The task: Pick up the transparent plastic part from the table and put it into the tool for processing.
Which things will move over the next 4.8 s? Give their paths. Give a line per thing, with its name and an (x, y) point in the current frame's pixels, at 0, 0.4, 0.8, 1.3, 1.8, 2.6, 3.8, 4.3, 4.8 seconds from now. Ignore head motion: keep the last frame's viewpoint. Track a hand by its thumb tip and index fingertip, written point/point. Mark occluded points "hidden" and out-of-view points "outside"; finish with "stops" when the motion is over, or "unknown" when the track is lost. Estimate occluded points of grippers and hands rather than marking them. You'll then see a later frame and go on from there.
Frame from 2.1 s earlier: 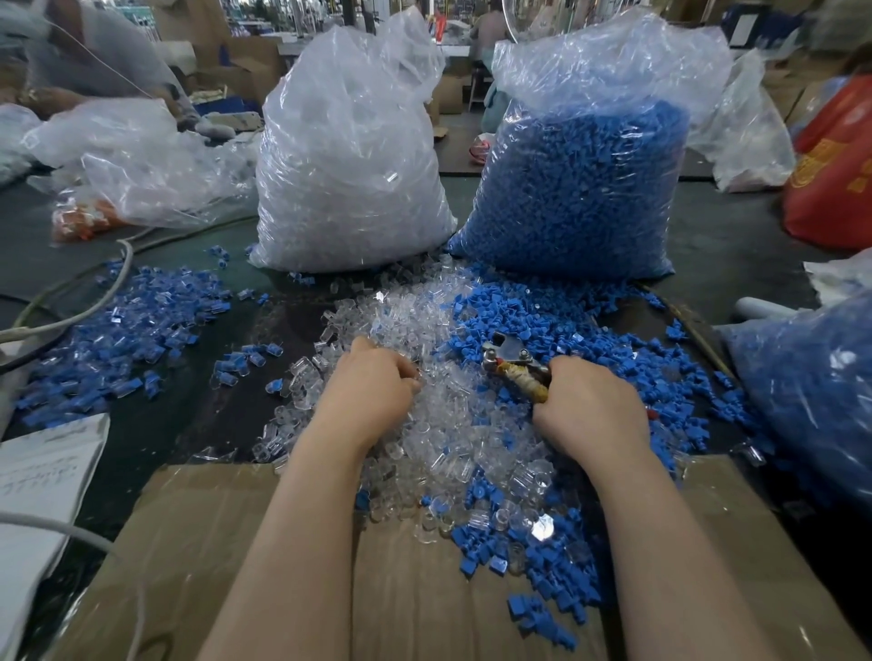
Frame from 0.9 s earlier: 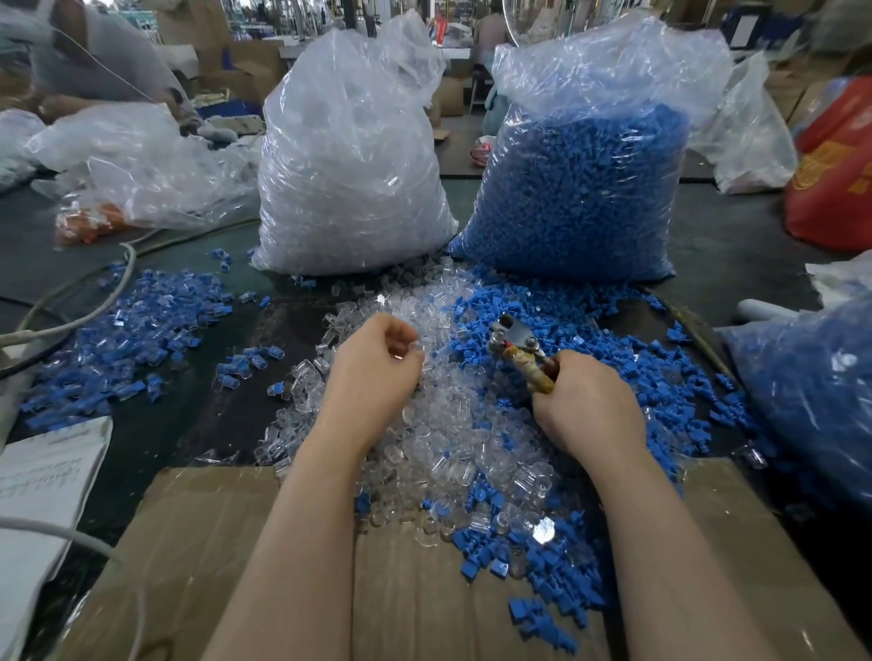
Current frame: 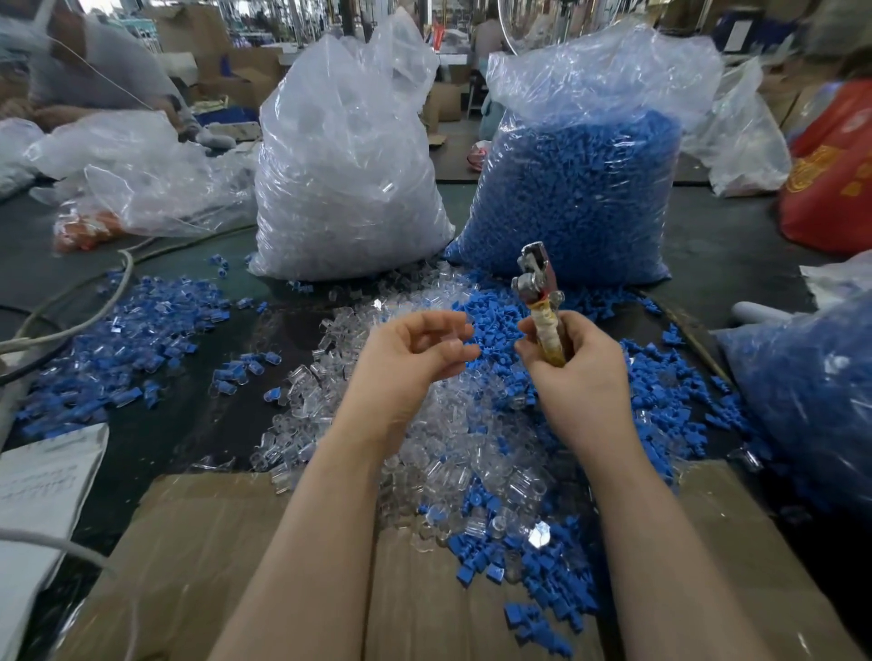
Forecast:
metal pliers with taped handle: (541, 297) (536, 292) (542, 289) (548, 287) (552, 290) (540, 292) (505, 333) (502, 333) (543, 336)
small transparent plastic part: (466, 338) (475, 329) (465, 332) (478, 329) (502, 333) (487, 318) (472, 309) (472, 309) (253, 353)
left hand: (464, 349)/(465, 322) (480, 343)/(480, 325) (455, 348)/(466, 326) (478, 335)/(478, 328) (500, 337)/(496, 330) (483, 321)/(479, 317) (467, 315)/(463, 307) (464, 315)/(462, 306) (243, 358)/(233, 349)
right hand: (518, 339)/(522, 333) (510, 335)/(517, 327) (512, 329)/(521, 322) (513, 325)/(525, 319) (518, 321)/(535, 317) (514, 324)/(515, 332) (509, 381)/(506, 369) (515, 381)/(508, 373) (559, 364)/(562, 350)

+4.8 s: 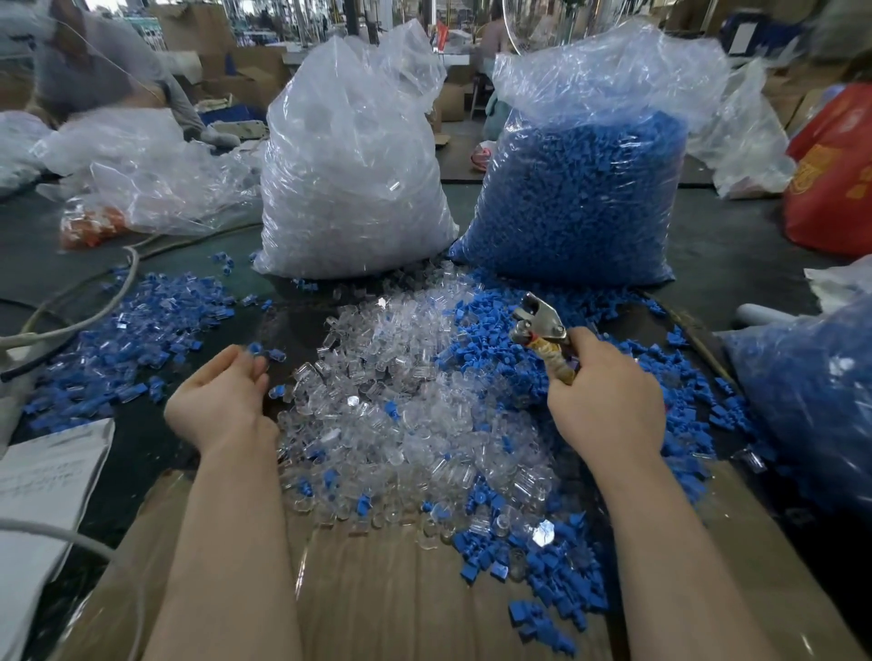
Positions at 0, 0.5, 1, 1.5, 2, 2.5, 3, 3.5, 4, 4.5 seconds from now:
metal pliers with taped handle: (545, 337) (540, 358) (530, 365) (550, 340) (561, 354) (553, 319) (602, 344) (549, 345) (539, 338) (530, 365)
small transparent plastic part: hidden hidden hidden hidden (415, 340) (446, 336) (447, 324) (450, 324) (461, 323) (459, 326)
left hand: (247, 355)/(237, 346) (367, 358)/(362, 339) (398, 364)/(397, 352) (400, 357)/(388, 362) (421, 344)/(426, 326) (456, 349)/(445, 328) (451, 332)/(444, 320) (448, 321)/(447, 330) (463, 326)/(459, 319) (459, 328)/(459, 320)
right hand: (561, 364)/(565, 350) (564, 387)/(573, 375) (554, 394)/(562, 384) (574, 375)/(583, 369) (579, 392)/(595, 390) (556, 353)/(564, 348) (611, 395)/(638, 381) (546, 373)/(566, 378) (540, 359)/(560, 369) (549, 391)/(555, 389)

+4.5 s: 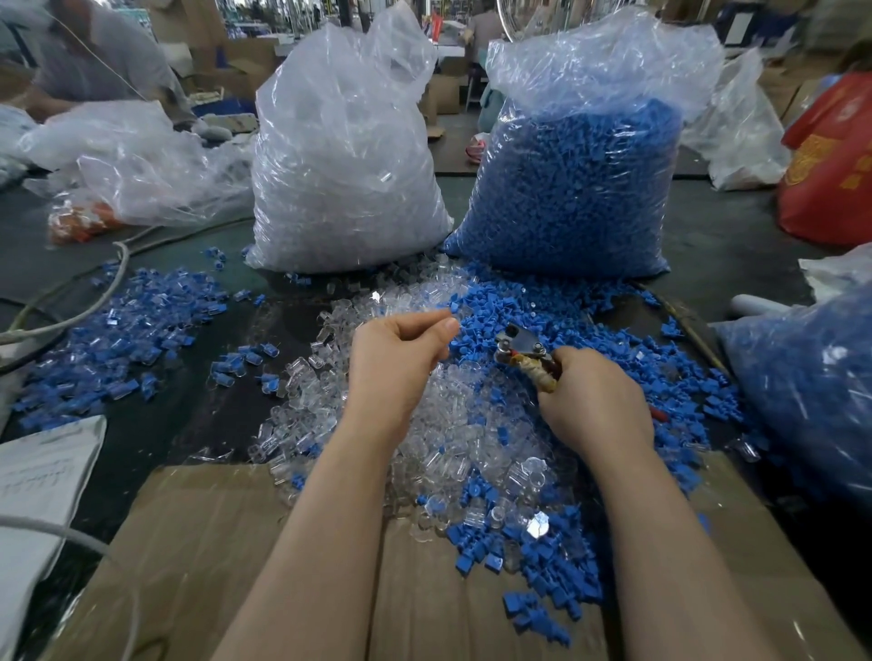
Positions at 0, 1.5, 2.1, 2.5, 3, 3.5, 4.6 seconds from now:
metal pliers with taped handle: (526, 357) (514, 304) (533, 294) (529, 295) (524, 299) (499, 325) (505, 326)
small transparent plastic part: (455, 319) (490, 327) (494, 322) (499, 322) (471, 311) (465, 301) (440, 295)
left hand: (454, 321)/(454, 313) (485, 326)/(477, 328) (493, 331)/(490, 320) (496, 331)/(499, 314) (467, 319)/(466, 311) (460, 311)/(456, 299) (435, 305)/(431, 296)
right hand: (545, 383)/(552, 381) (497, 337)/(515, 352) (506, 321)/(534, 344) (504, 325)/(530, 348) (505, 332)/(507, 334) (495, 358)/(495, 348) (515, 367)/(511, 358)

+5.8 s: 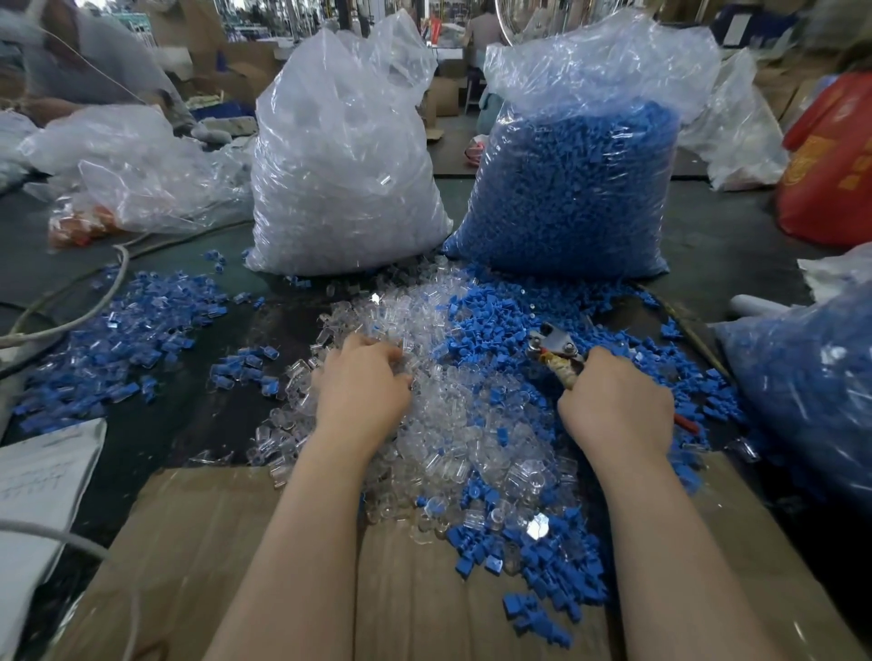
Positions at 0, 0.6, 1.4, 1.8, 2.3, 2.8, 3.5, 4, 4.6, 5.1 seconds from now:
metal pliers with taped handle: (557, 353) (547, 331) (524, 312) (537, 297) (544, 287) (547, 287) (554, 288) (541, 289) (530, 291) (510, 312)
small transparent plastic part: hidden hidden (421, 354) (462, 317) (466, 316) (478, 314) (498, 308) (505, 312) (495, 318) (459, 301)
left hand: (405, 364)/(399, 345) (415, 367)/(397, 363) (425, 347)/(419, 349) (468, 333)/(458, 309) (465, 316)/(456, 315) (476, 319)/(476, 314) (496, 318)/(492, 312) (502, 321)/(501, 311) (487, 320)/(487, 318) (451, 304)/(449, 301)
right hand: (572, 386)/(590, 372) (565, 367)/(574, 359) (516, 339)/(526, 340) (510, 327)/(516, 337) (504, 318)/(510, 323) (505, 317)/(509, 317) (517, 313)/(523, 320) (513, 317)/(517, 328) (501, 311)/(501, 331) (495, 339)/(501, 344)

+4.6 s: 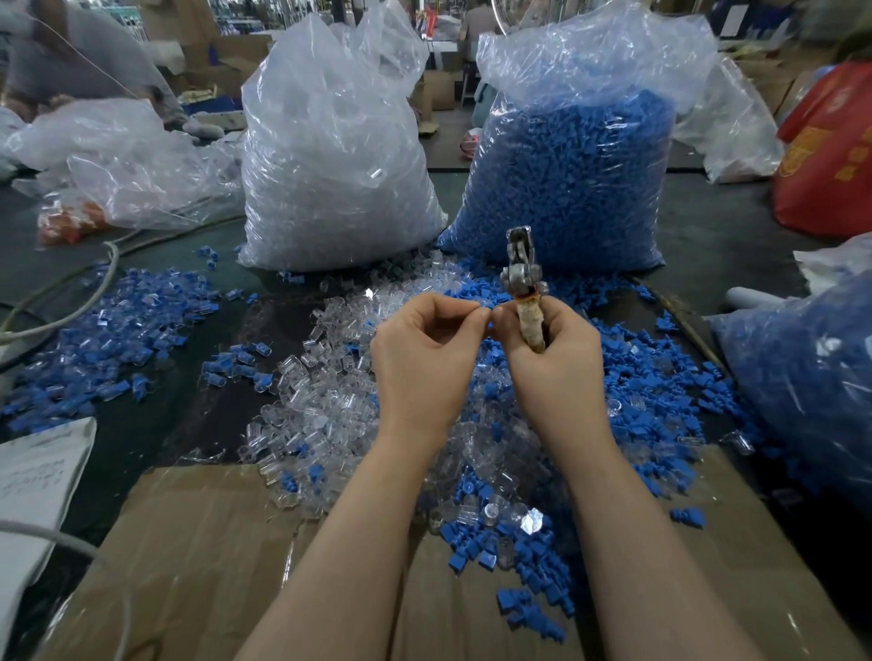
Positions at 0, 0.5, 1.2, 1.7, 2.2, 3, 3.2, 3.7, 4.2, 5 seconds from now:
metal pliers with taped handle: (525, 285) (505, 306) (494, 321) (491, 321) (550, 316) (551, 345) (548, 346) (545, 347) (543, 322) (562, 350)
small transparent plastic part: (489, 312) (453, 295) (464, 297) (463, 298) (257, 329) hidden hidden hidden hidden hidden
left hand: (482, 314)/(481, 313) (445, 299)/(442, 295) (458, 308)/(456, 300) (456, 306)/(456, 301) (256, 340)/(249, 334) (411, 366)/(392, 343) (406, 367)/(386, 358) (400, 367)/(390, 370) (433, 336)/(425, 328) (448, 338)/(449, 319)
right hand: (496, 305)/(496, 326) (490, 334)/(496, 339) (487, 353)/(486, 348) (497, 355)/(491, 355) (559, 346)/(563, 352) (564, 376)/(579, 369) (564, 379)/(578, 366) (558, 379)/(571, 373) (546, 353)/(563, 354) (574, 385)/(590, 378)

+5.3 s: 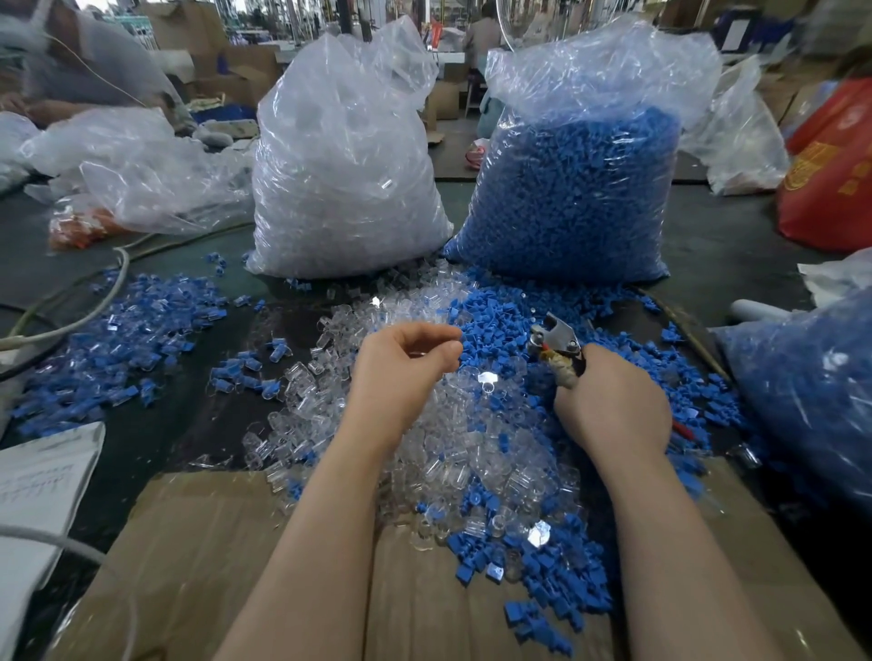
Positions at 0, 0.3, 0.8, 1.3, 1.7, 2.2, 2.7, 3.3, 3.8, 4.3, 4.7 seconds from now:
metal pliers with taped handle: (557, 350) (547, 315) (524, 310) (519, 309) (516, 309) (501, 331) stops
small transparent plastic part: (458, 339) (464, 338) (476, 328) (495, 336) (490, 330) (460, 307) (471, 313) stops
left hand: (460, 344)/(461, 329) (467, 345)/(463, 335) (474, 334)/(472, 327) (491, 341)/(495, 326) (483, 331)/(485, 327) (455, 315)/(453, 305) (465, 320)/(461, 308) stops
right hand: (568, 372)/(579, 377) (529, 339)/(542, 344) (499, 335)/(514, 346) (501, 334)/(511, 344) (499, 339)/(497, 342) (494, 359)/(500, 361) (490, 367)/(488, 357) (508, 379)/(496, 371) (506, 375)/(500, 362) (505, 373)/(496, 364) (505, 378)/(493, 358)

